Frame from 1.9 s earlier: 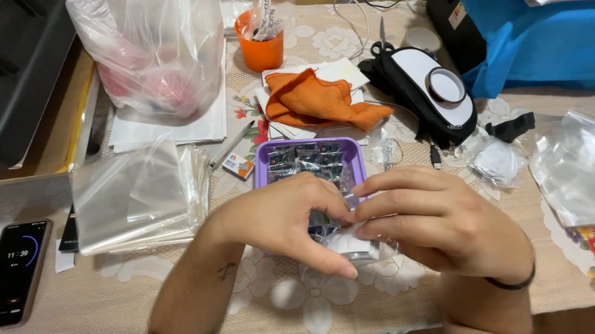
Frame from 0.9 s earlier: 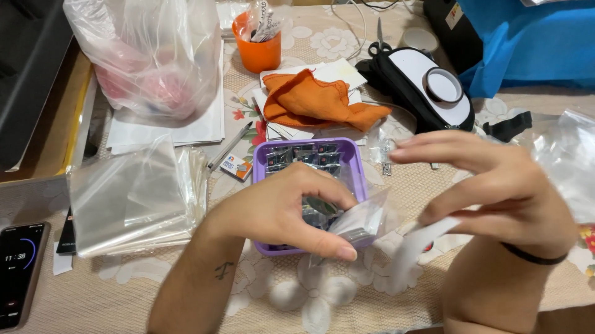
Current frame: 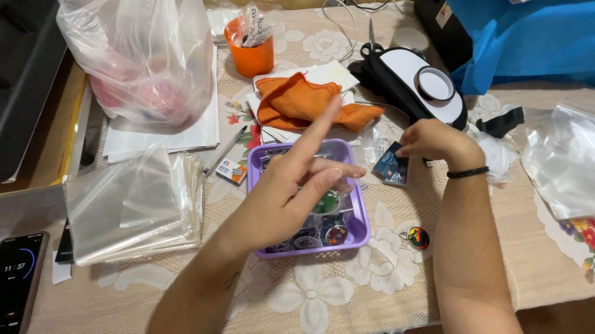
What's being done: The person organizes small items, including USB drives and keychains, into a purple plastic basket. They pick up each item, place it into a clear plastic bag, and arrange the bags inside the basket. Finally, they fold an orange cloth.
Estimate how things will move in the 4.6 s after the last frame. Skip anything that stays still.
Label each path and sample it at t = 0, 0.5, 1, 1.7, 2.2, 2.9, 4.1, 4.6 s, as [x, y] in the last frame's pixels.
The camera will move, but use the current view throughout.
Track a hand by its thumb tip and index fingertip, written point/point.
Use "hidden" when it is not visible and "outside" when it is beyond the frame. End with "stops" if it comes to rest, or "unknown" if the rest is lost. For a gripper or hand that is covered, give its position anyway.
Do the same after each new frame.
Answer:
clear bag with green round keychain: [325, 198] [326, 192] [325, 184] [316, 180] [317, 183] [317, 189] [339, 181] [334, 183]
dark blue printed card with white back: [396, 170] [392, 137] [384, 168] [413, 140] [438, 174] [392, 181] [368, 170] [354, 180]
left hand: [341, 172]/[335, 108] [340, 170]/[342, 144] [353, 183]/[362, 183] [349, 173]/[348, 167] [350, 177]/[348, 169] [353, 183]/[355, 172] [344, 196]/[361, 176] [336, 192]/[356, 171]
right hand: [399, 154]/[408, 153] [407, 144]/[419, 109] [385, 165]/[385, 158] [424, 149]/[435, 137] [454, 176]/[470, 169] [427, 187]/[423, 179] [389, 165]/[395, 167] [378, 186]/[388, 189]

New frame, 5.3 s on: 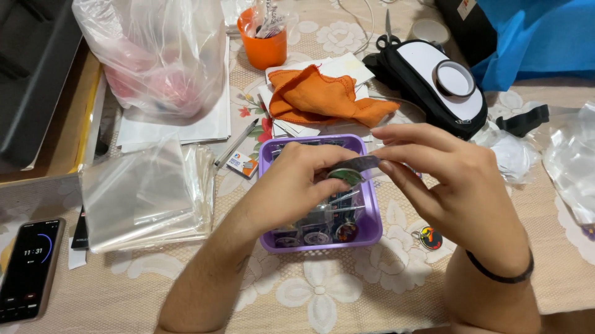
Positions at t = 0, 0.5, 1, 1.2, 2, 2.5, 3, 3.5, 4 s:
clear bag with green round keychain: [347, 173] [347, 172] [346, 170] [346, 170] [350, 175] [350, 164] [356, 172] [355, 217] [347, 225]
dark blue printed card with white back: [358, 164] [356, 163] [353, 162] [350, 163] [355, 165] [351, 156] [356, 166] [352, 200] [349, 220]
left hand: [347, 186]/[367, 165] [347, 185]/[366, 164] [348, 181]/[365, 164] [347, 182]/[366, 164] [353, 152]/[363, 150] [345, 140]/[360, 142] [354, 163]/[361, 152] [358, 220]/[353, 221] [341, 228]/[335, 226]
right hand: [382, 165]/[379, 156] [381, 157]/[385, 153] [374, 167]/[382, 162] [374, 170]/[373, 164] [380, 151]/[404, 113] [366, 154]/[372, 142] [382, 161]/[380, 162] [370, 216]/[361, 209] [362, 210]/[359, 206]

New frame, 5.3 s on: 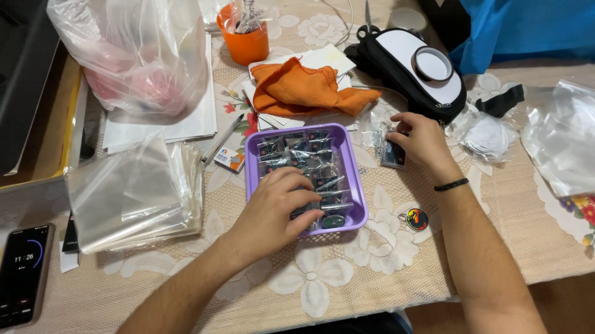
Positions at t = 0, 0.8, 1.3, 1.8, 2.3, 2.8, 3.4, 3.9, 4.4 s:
round red, yellow and black dragon keychain: [416, 220] [416, 220] [416, 220] [416, 220] [416, 220] [416, 220] [411, 194] [407, 168] [379, 210]
small clear plastic bag: [374, 130] [371, 133] [370, 130] [372, 117] [356, 182] [372, 177] [345, 164] [321, 178] [330, 191]
left hand: [319, 213]/[320, 201] [307, 200]/[306, 197] [306, 200]/[307, 199] [308, 199]/[308, 196] [368, 202]/[366, 158] [355, 177]/[358, 173] [332, 158]/[344, 153] [336, 179]/[335, 170] [331, 206]/[330, 190]
right hand: [389, 137]/[392, 122] [367, 129]/[370, 114] [365, 129]/[373, 118] [378, 106]/[378, 101] [389, 183]/[374, 178] [399, 208]/[398, 196] [402, 221]/[411, 220] [412, 163]/[419, 163] [401, 236]/[426, 222]

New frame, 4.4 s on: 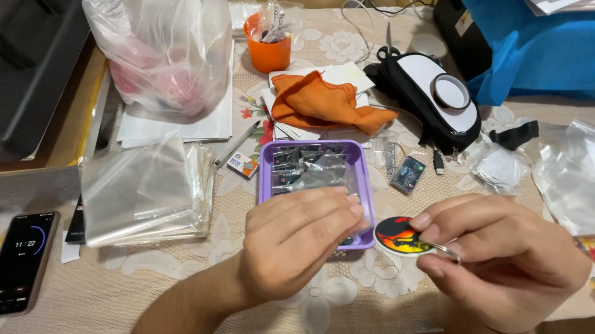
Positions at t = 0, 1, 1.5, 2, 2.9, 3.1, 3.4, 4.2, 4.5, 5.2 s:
clear bag with stack of cards: [408, 173] [408, 173] [408, 173] [408, 173] [408, 173] [408, 173] [408, 173] [408, 173] [406, 175] [391, 212]
round red, yellow and black dragon keychain: [402, 236] [379, 231] [366, 223] [359, 217] [360, 209] [362, 199] [358, 208] [337, 200] [343, 200] [344, 196]
small clear plastic bag: [358, 213] [361, 231] [348, 225] [348, 221] [361, 209] [363, 198] [365, 201] [348, 179] [352, 183] [348, 176]
left hand: [361, 230]/[362, 213] [366, 240]/[374, 223] [362, 228]/[369, 216] [365, 222]/[366, 210] [350, 199]/[358, 190] [348, 194]/[357, 183] [344, 191]/[354, 165] [353, 192]/[340, 122] [350, 198]/[370, 213] [362, 194]/[375, 176]
right hand: [425, 265]/[454, 255] [378, 254]/[414, 247] [394, 232]/[394, 204] [374, 224]/[376, 207] [385, 205]/[393, 189] [392, 190]/[398, 185] [399, 191]/[406, 185] [408, 139]/[412, 128] [409, 153]/[415, 149] [406, 194]/[407, 176]

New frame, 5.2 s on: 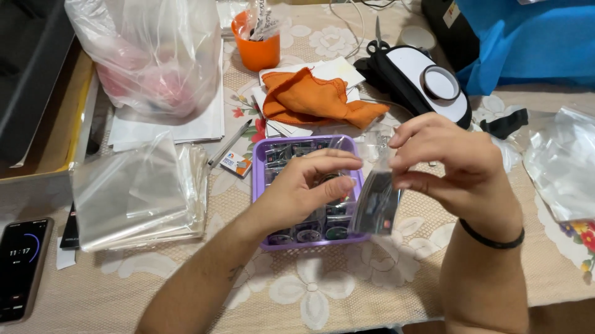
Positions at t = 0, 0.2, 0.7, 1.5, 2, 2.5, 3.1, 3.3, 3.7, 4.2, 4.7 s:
clear bag with stack of cards: [377, 201] [343, 204] [341, 201] [342, 222] [347, 211] [340, 200] [357, 201] [383, 178] [388, 170] stops
round red, yellow and black dragon keychain: [333, 188] [328, 190] [315, 194] [318, 213] [316, 208] [308, 198] [313, 194] [316, 206] [309, 195] [307, 190] [304, 184]
small clear plastic bag: [337, 169] [333, 172] [323, 179] [320, 208] [318, 202] [317, 189] [321, 185] [323, 191] [325, 190] [302, 177] [315, 163]
dark blue printed card with white back: hidden hidden hidden [349, 221] [413, 186] [408, 246] [385, 219] [408, 194] [410, 164] [339, 169] [383, 140]
left hand: [351, 186]/[364, 168] [353, 233]/[371, 211] [352, 239]/[359, 195] [345, 261]/[352, 225] [341, 253]/[353, 219] [335, 241]/[346, 206] [341, 207]/[357, 192] [333, 192]/[355, 193] [338, 196]/[354, 189] [322, 165]/[328, 160] [306, 152]/[310, 118]
right hand: [395, 184]/[395, 165] [379, 207]/[379, 190] [401, 191]/[404, 186] [382, 230]/[362, 214] [450, 170]/[446, 166] [421, 220]/[409, 149] [394, 200]/[388, 191] [414, 178]/[408, 172] [413, 151]/[414, 132] [348, 195]/[358, 146] [383, 140]/[398, 128]

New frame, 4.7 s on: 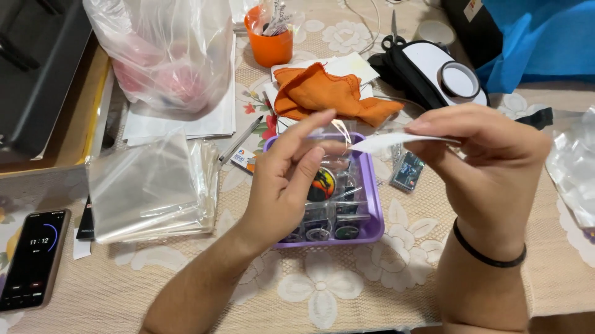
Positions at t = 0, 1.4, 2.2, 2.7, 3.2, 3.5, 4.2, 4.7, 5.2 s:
round red, yellow and black dragon keychain: [319, 184] hidden [347, 178] [346, 182] [345, 182] [344, 181] [345, 185] [349, 175] [345, 169]
small clear plastic bag: [330, 162] [337, 171] [350, 167] [352, 172] [352, 171] [352, 169] [348, 170] [346, 161] [340, 152]
dark blue printed card with white back: [402, 140] [395, 166] [363, 160] [356, 167] [357, 165] [353, 164] [345, 169] [342, 162] [337, 153]
left hand: [322, 151]/[326, 115] [338, 169]/[335, 147] [349, 188]/[361, 160] [343, 185]/[359, 168] [344, 183]/[354, 163] [341, 183]/[353, 161] [343, 180]/[354, 158] [350, 175]/[351, 147] [345, 166]/[339, 142]
right hand: [402, 140]/[419, 128] [414, 165]/[414, 166] [374, 156]/[383, 158] [374, 167]/[376, 160] [378, 164]/[381, 153] [375, 159]/[379, 155] [366, 165]/[372, 138] [371, 148]/[375, 146] [357, 155]/[365, 139]

